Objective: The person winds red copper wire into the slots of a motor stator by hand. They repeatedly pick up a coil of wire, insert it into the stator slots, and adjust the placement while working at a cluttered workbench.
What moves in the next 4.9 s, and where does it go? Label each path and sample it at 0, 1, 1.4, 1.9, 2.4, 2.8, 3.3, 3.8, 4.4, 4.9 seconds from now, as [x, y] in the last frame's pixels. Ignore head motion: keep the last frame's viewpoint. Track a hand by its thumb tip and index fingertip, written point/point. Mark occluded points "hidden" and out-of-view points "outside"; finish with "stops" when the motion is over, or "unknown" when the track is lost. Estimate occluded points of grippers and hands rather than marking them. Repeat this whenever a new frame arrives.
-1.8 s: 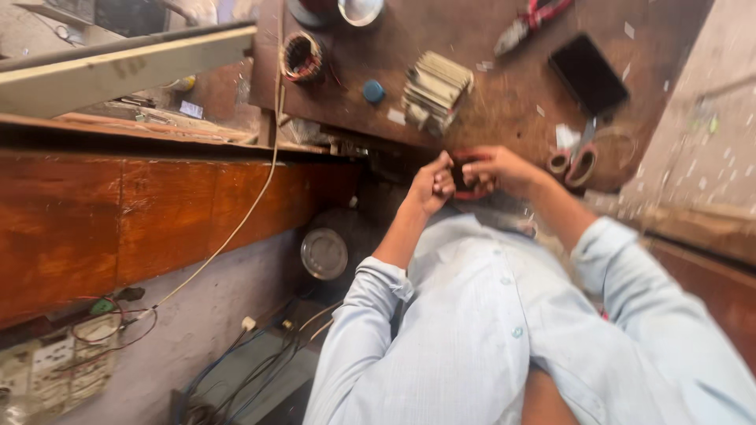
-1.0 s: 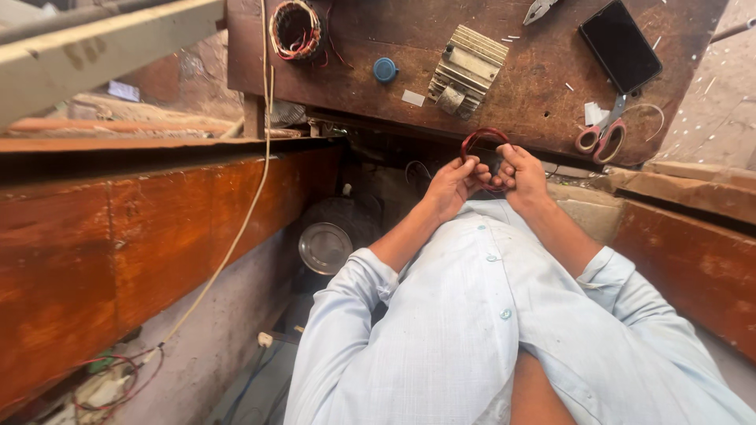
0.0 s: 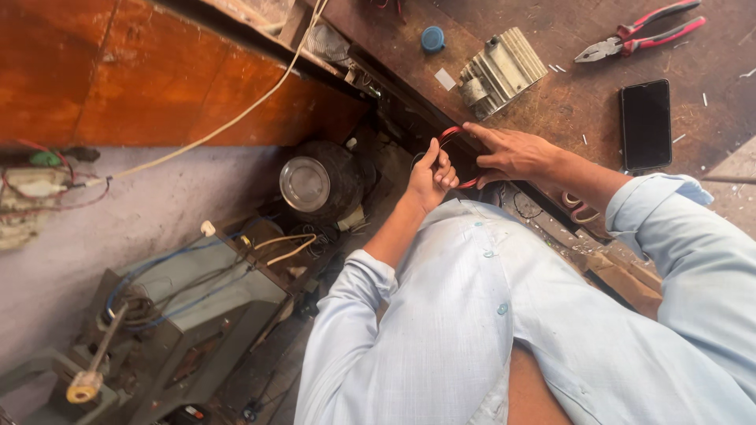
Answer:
red copper wire coil: [463, 157] [472, 160] [476, 157] [475, 161] [491, 151] [492, 155] [497, 129] [561, 128] [528, 127] [532, 115]
finned motor stator housing: [501, 73] [501, 73] [501, 73] [501, 73] [501, 73] [501, 73] [501, 73] [527, 69] [519, 68] [498, 75]
left hand: [431, 139]/[439, 164] [454, 191]/[440, 164] [460, 176]/[443, 164] [464, 174]/[460, 160] [468, 171]/[459, 160] [472, 169]/[464, 157] [484, 117]/[489, 82] [531, 48]/[524, 62] [544, 31]/[532, 52] [518, 60]/[508, 73]
right hand: [482, 189]/[488, 166] [498, 190]/[511, 166] [498, 174]/[518, 164] [479, 175]/[478, 141] [518, 151]/[514, 116] [499, 158]/[484, 138] [519, 135]/[515, 118] [570, 123]/[579, 115] [536, 128]/[542, 119] [542, 124]/[545, 102]

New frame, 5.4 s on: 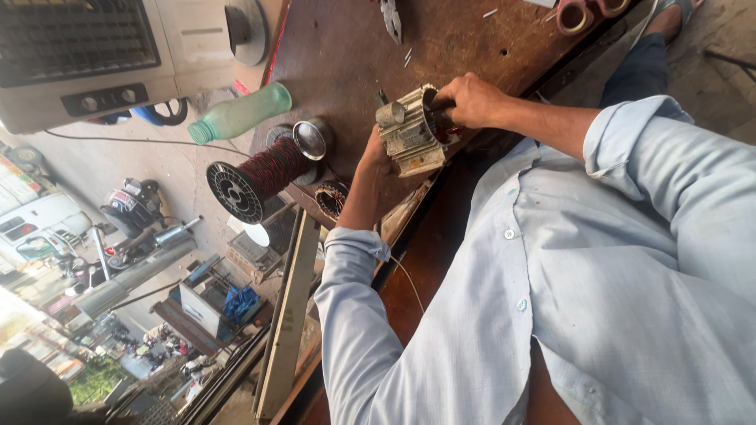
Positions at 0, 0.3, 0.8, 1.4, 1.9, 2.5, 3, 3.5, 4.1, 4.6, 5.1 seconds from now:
red copper wire coil: [437, 119] [442, 122] [439, 131] [438, 130] [440, 135] [440, 139] [441, 136] [444, 138] [444, 148] hidden hidden
finned motor stator housing: [411, 131] [414, 135] [411, 143] [411, 143] [414, 146] [414, 147] [415, 145] [418, 147] [415, 159] stops
white insulation paper strip: hidden hidden hidden hidden hidden hidden hidden hidden hidden [463, 100] [417, 127]
left hand: [399, 119]/[406, 116] [400, 119]/[403, 114] [403, 138]/[407, 136] [397, 130]/[403, 125] [399, 149]/[401, 143] [400, 146]/[402, 134] [399, 144]/[403, 138] [405, 135]/[411, 132] [355, 154]/[350, 151] [430, 129]/[415, 114] [420, 135]/[416, 116]
right hand: [449, 115]/[435, 105] [451, 117]/[435, 110] [449, 121]/[439, 120] [455, 128]/[441, 126] [455, 133]/[448, 132] [454, 134]/[454, 132] [451, 135]/[448, 133] [447, 131]/[449, 130] [498, 53]/[514, 1] [473, 99]/[471, 93] [421, 134]/[412, 121]

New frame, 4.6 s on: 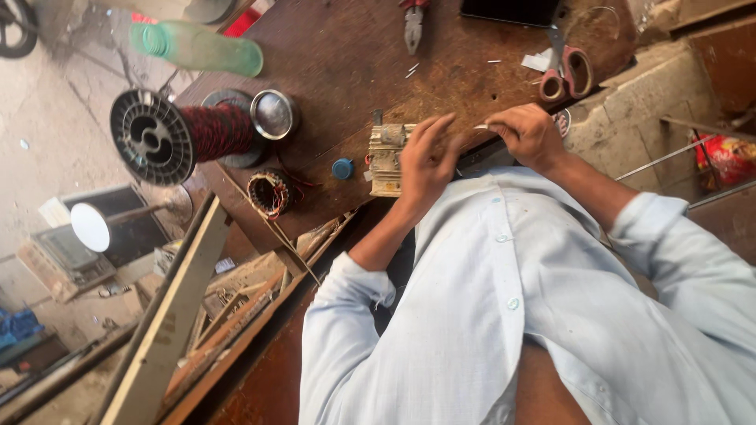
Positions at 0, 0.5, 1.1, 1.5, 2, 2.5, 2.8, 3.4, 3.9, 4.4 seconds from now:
finned motor stator housing: [391, 159] [391, 159] [392, 156] [390, 153] [387, 159] [395, 162] [404, 161] [414, 147] [426, 131] [425, 119]
white insulation paper strip: [482, 126] [453, 133] [437, 141] [429, 145] [421, 149] hidden hidden hidden hidden hidden
left hand: [457, 140]/[449, 119] [447, 142]/[447, 122] [362, 139]/[365, 135] [382, 147]/[385, 141] [384, 143]/[390, 144] [383, 148]/[394, 148] [396, 154]/[401, 151] [401, 146]/[402, 141] [397, 131]/[390, 124] [398, 130]/[394, 129]
right hand: [491, 129]/[490, 123] [455, 141]/[454, 125] [433, 145]/[433, 137] [435, 149]/[435, 151] [433, 149]/[436, 145] [425, 152]/[430, 150] [423, 155]/[429, 152] [418, 137]/[411, 131] [428, 128]/[409, 109] [439, 143]/[417, 130]

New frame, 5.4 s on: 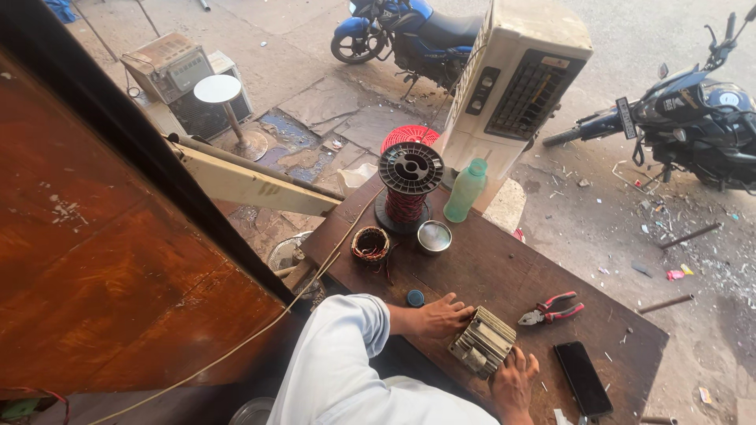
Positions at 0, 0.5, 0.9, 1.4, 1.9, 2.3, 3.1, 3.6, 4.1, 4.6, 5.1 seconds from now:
finned motor stator housing: [482, 342] [487, 340] [487, 339] [490, 340] [486, 336] [487, 332] [496, 333] [496, 338] [490, 337] [494, 333] [491, 319]
left hand: [456, 327]/[473, 320] [464, 327]/[470, 324] [469, 327]/[466, 319] [469, 335]/[478, 326] [462, 336]/[483, 325] [467, 333]/[480, 317] [465, 362]/[463, 357] [466, 372]/[472, 362] [463, 364]/[465, 353] [498, 389]/[480, 349] [501, 311]/[484, 295]
right hand: [494, 371]/[495, 350] [496, 369]/[499, 345] [501, 367]/[501, 351] [506, 367]/[508, 352] [496, 363]/[497, 347] [510, 358]/[518, 345] [531, 326]/[541, 319] [462, 379]/[477, 359] [473, 368]/[479, 356] [526, 332]/[540, 325] [494, 348]/[486, 347]

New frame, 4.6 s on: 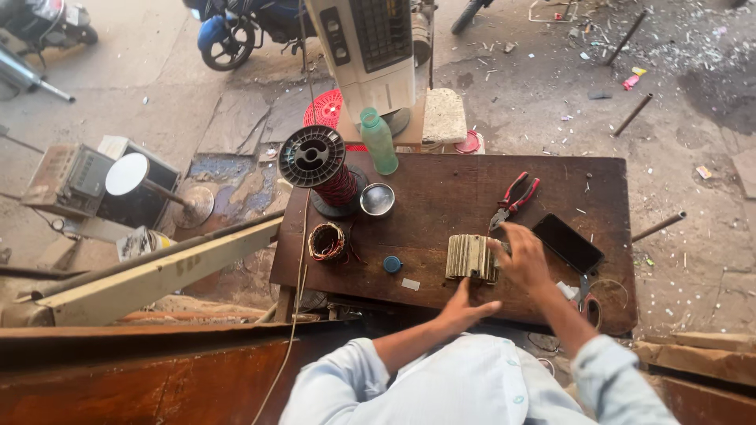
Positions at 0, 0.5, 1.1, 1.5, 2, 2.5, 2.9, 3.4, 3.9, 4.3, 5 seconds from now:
finned motor stator housing: [471, 259] [464, 247] [459, 249] [457, 254] [457, 251] [455, 249] [465, 249] [457, 263] stops
left hand: [497, 305]/[469, 278] [466, 236]/[449, 229] [465, 294]/[459, 267] [479, 319]/[477, 272] [477, 295]/[474, 264] [483, 304]/[478, 269] [473, 235]/[456, 215] [433, 237]/[433, 238] [432, 269]/[446, 259] [434, 264]/[439, 257] [436, 261]/[445, 255]
right hand: [490, 245]/[501, 230] [475, 273]/[471, 275] [475, 284]/[475, 275] [480, 286]/[480, 280] [485, 285]/[484, 283] [478, 287]/[480, 274] [471, 277]/[474, 265] [474, 283]/[465, 272] [474, 283]/[467, 274] [472, 280]/[471, 272] [467, 279]/[465, 266]

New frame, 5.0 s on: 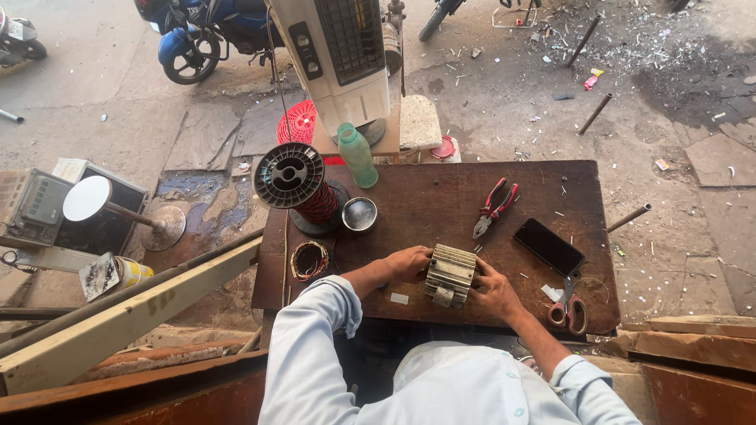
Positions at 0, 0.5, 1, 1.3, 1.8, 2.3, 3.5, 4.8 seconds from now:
right hand: [465, 292]/[461, 278] [465, 293]/[460, 276] [462, 289]/[459, 272] [458, 283]/[461, 272] [461, 281]/[476, 258] [456, 281]/[457, 275] [451, 293]/[460, 261] [459, 294]/[469, 262]

